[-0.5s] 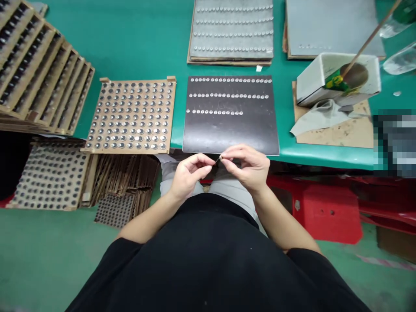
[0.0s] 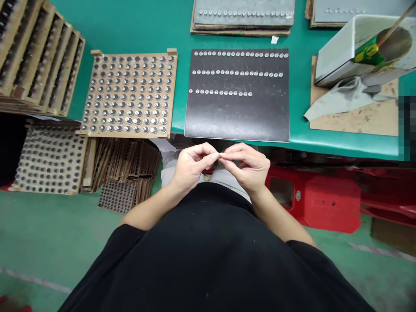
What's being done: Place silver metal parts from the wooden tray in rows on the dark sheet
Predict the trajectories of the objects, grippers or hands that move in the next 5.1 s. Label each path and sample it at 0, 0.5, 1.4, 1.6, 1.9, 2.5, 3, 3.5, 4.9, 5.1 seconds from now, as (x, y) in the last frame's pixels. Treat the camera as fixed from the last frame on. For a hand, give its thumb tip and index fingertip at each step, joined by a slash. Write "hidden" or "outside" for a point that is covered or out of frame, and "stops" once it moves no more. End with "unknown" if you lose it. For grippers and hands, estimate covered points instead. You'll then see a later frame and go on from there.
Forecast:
small round silver metal part: (250, 94) (250, 94) (250, 94) (250, 94) (250, 94) (250, 94) (250, 94) (250, 94) (215, 155) (214, 156)
left hand: (224, 156)/(215, 162) (220, 155)/(213, 161) (223, 159)/(216, 166) (224, 161)/(215, 167) (225, 161)/(215, 168) (222, 160)/(214, 168) (216, 151)/(207, 157) (144, 60)/(132, 59) (218, 152)/(210, 161) (219, 154)/(209, 162)
right hand: (219, 158)/(218, 159) (217, 166)/(221, 169) (217, 164)/(222, 169) (216, 166)/(220, 170) (226, 160)/(220, 161) (221, 159)/(221, 169) (218, 160)/(214, 163) (255, 139)/(253, 155) (216, 154)/(212, 156) (214, 157)/(212, 157)

